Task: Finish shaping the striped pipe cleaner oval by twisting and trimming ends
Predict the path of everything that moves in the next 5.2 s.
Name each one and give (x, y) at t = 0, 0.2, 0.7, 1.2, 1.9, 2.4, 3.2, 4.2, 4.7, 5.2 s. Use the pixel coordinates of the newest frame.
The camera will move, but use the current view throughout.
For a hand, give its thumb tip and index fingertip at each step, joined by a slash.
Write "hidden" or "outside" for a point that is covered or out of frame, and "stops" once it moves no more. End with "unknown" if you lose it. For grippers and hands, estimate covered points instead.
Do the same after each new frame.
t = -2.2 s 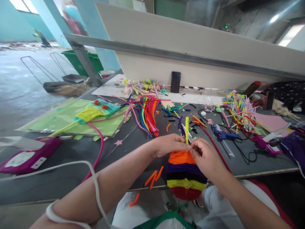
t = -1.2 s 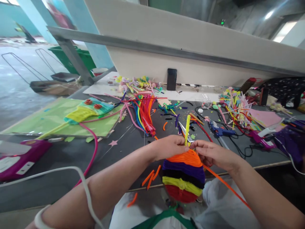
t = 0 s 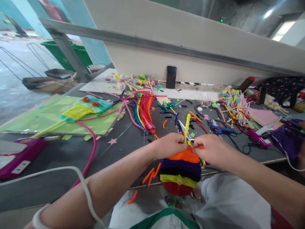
striped pipe cleaner oval with yellow stem: (180, 170) (180, 168) (179, 171) (180, 175) (180, 174) (180, 174) (179, 164) (179, 167) (179, 169) (181, 180)
long orange pipe cleaner: (200, 148) (231, 143) (217, 188) (247, 189) (200, 194) (200, 193) (235, 171) (207, 151) (196, 171) (198, 177)
left hand: (189, 147)/(182, 150) (188, 144)/(181, 147) (190, 147)/(182, 149) (191, 151)/(181, 153) (193, 152)/(185, 155) (191, 152)/(184, 153) (189, 143)/(182, 143) (189, 144)/(184, 145) (190, 148)/(186, 149) (190, 155)/(187, 156)
right hand: (196, 150)/(197, 153) (195, 151)/(195, 155) (198, 154)/(196, 160) (194, 155)/(195, 154) (194, 152)/(194, 155) (193, 151)/(194, 154) (245, 213)/(237, 211) (206, 157)/(195, 155) (206, 151)/(201, 140) (193, 154)/(189, 156)

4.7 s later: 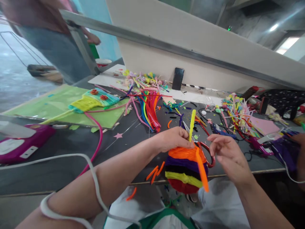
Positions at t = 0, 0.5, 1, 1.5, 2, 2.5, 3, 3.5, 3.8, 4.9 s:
striped pipe cleaner oval with yellow stem: (186, 169) (188, 179) (188, 181) (186, 177) (186, 174) (184, 174) (185, 174) (188, 178) (191, 180) (186, 181)
long orange pipe cleaner: (203, 172) (202, 178) (207, 148) (217, 139) (250, 157) (243, 152) (236, 147) (256, 156) (239, 132) (211, 131)
left hand: (197, 148)/(192, 150) (198, 155)/(194, 157) (198, 161)/(197, 161) (196, 160)/(194, 160) (197, 156)/(193, 157) (199, 155)/(190, 156) (197, 158)/(192, 156) (197, 157)/(195, 157) (199, 159)/(198, 159) (199, 163)/(193, 163)
right hand: (212, 153)/(208, 143) (198, 156)/(194, 157) (219, 137)/(216, 139) (228, 135)/(223, 119) (214, 163)/(209, 161) (200, 159)/(196, 158) (200, 159)/(197, 159) (204, 158)/(200, 155) (202, 161)/(203, 164) (199, 154)/(199, 159)

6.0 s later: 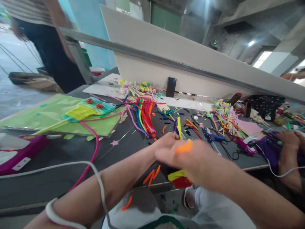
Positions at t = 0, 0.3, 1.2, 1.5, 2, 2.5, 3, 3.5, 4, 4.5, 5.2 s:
striped pipe cleaner oval with yellow stem: (178, 176) (182, 149) (186, 153) (185, 154) (185, 156) (184, 156) (184, 158) (181, 159) (193, 168) (193, 172) (190, 164)
long orange pipe cleaner: (184, 148) (205, 171) (196, 121) (193, 123) (191, 126) (189, 130) (189, 131) (184, 135) (188, 148) (190, 148) (191, 145)
left hand: (185, 145)/(183, 145) (180, 132)/(179, 133) (185, 136)/(183, 137) (186, 136)/(186, 135) (185, 137)/(186, 136) (186, 137)/(187, 137) (185, 139)/(186, 138) (185, 141)/(185, 140) (187, 148)/(187, 146) (184, 148)/(187, 145) (188, 147)/(187, 146)
right hand: (175, 164)/(157, 163) (199, 173)/(192, 158) (196, 134)/(194, 134) (191, 135)/(191, 134) (189, 136)/(188, 137) (188, 139)/(186, 139) (185, 141)/(184, 138) (180, 144)/(185, 125) (189, 147)/(183, 138) (192, 143)/(194, 147) (193, 146)/(193, 149)

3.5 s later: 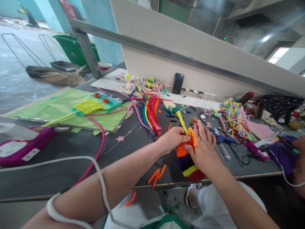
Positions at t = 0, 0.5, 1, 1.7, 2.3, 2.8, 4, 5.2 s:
striped pipe cleaner oval with yellow stem: (190, 161) (203, 172) (205, 178) (200, 167) (198, 171) (199, 174) (200, 171) (193, 172)
long orange pipe cleaner: (193, 135) (197, 149) (198, 148) (201, 146) (180, 125) (188, 124) (181, 135) (199, 121)
left hand: (194, 141)/(195, 140) (198, 150)/(197, 147) (195, 150)/(197, 147) (198, 148)/(197, 147) (199, 151)/(199, 152) (196, 144)/(201, 140) (181, 134)/(177, 137) (186, 150)/(189, 154)
right hand: (188, 144)/(195, 124) (198, 148)/(192, 138) (200, 143)/(202, 147) (204, 147)/(202, 150) (202, 152)/(200, 153) (203, 155)/(204, 154) (209, 154)/(208, 156) (199, 155)/(198, 157)

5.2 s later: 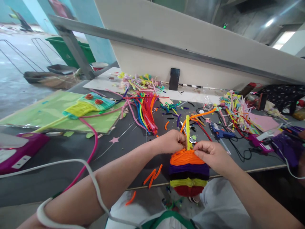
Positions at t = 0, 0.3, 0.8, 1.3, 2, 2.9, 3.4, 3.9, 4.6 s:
long orange pipe cleaner: (194, 117) (189, 111) (187, 120) (186, 122) (180, 118) (193, 128) (193, 125) (192, 127) (189, 130)
left hand: (182, 148)/(185, 152) (185, 145)/(185, 147) (191, 150)/(188, 148) (190, 150)/(187, 149) (188, 145)/(187, 146) (188, 150)/(189, 149) (194, 148)/(191, 148) (191, 150)/(193, 151) (189, 153)/(191, 155)

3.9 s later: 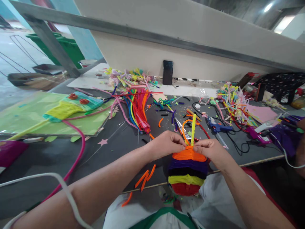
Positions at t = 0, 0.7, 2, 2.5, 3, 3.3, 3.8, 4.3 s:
striped pipe cleaner oval with yellow stem: (188, 170) (185, 174) (186, 178) (191, 177) (189, 164) (168, 160) (174, 156) (195, 125)
long orange pipe cleaner: (185, 123) (183, 127) (187, 127) (196, 126) (201, 115) (213, 117) (234, 165) (244, 151)
left hand: (184, 149)/(187, 149) (183, 152)/(185, 153) (191, 139)/(191, 140) (188, 150)/(185, 158) (194, 144)/(191, 147) (188, 142)/(188, 141) (199, 159)/(201, 160) (177, 118)/(172, 108)
right hand: (192, 148)/(191, 149) (189, 149)/(189, 151) (187, 153)/(186, 154) (191, 151)/(191, 152) (202, 140)/(200, 141) (219, 148)/(210, 142) (194, 165)/(192, 161) (207, 138)/(207, 141)

